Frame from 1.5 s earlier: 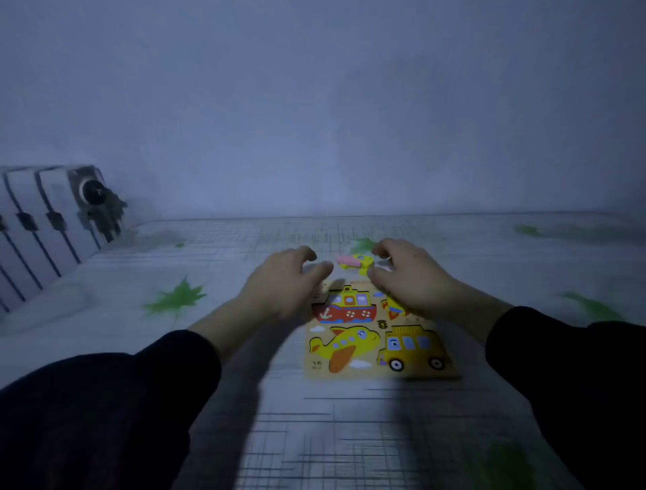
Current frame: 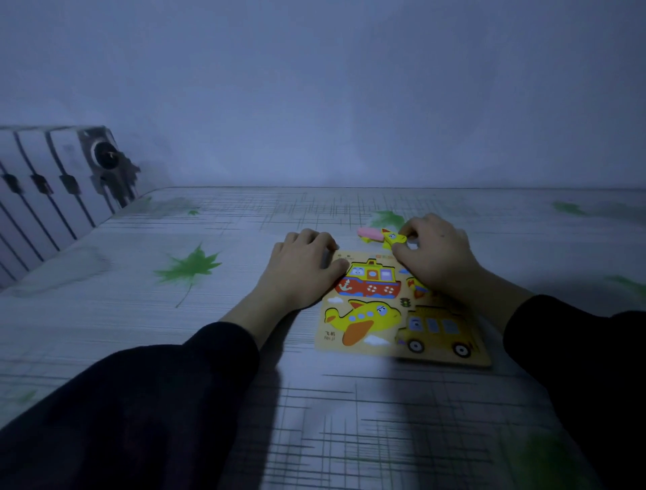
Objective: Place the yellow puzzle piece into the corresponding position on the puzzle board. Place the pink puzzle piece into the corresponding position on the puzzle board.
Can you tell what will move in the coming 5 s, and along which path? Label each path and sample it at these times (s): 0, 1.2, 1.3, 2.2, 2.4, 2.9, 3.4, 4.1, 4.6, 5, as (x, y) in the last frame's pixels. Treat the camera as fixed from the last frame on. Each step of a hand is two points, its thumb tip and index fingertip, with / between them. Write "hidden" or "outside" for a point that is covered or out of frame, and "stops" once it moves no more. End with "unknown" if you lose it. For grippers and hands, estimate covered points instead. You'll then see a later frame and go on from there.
yellow airplane nose puzzle piece: (395, 239) (391, 315) (392, 315) (393, 318) (385, 313) stops
pink airplane wing puzzle piece: (370, 233) (370, 233) (370, 233) (370, 233) (370, 233) (370, 233) (368, 232) (374, 241) (362, 298) (358, 319)
right hand: (397, 244)/(403, 237) (386, 325)/(396, 301) (386, 327)/(396, 302) (390, 323)/(399, 300) (398, 292)/(405, 283) (378, 240)/(386, 225) (366, 232)/(371, 230) (368, 244)/(368, 234) (355, 307)/(351, 289) (364, 323)/(341, 311)

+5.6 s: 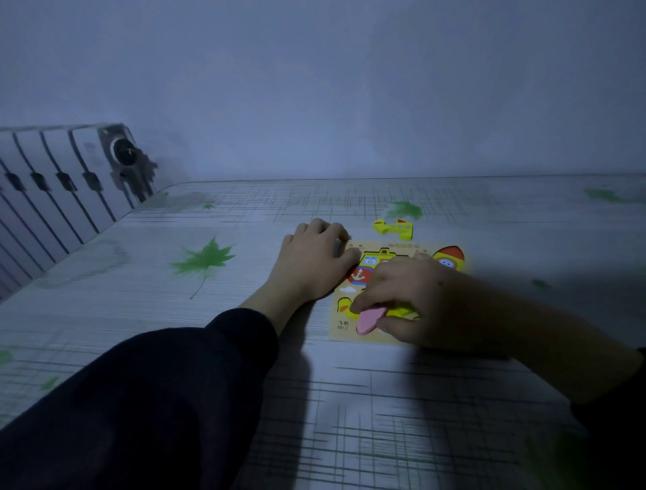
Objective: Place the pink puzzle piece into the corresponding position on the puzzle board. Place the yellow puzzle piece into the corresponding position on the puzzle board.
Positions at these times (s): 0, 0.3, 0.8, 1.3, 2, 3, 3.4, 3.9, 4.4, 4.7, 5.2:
yellow airplane body and tail puzzle piece: (395, 228) (395, 228) (395, 228) (395, 228) (394, 226) (374, 236) (365, 275) (363, 299) stops
right hand: (375, 323)/(352, 312) (363, 326)/(355, 315) (368, 301)/(360, 287) (415, 243)/(409, 231) (401, 233)/(406, 217) (392, 241)/(386, 227) (384, 282)/(374, 257) (384, 306)/(371, 279) (382, 310)/(369, 278) (381, 314)/(370, 286) (382, 311)/(371, 279)

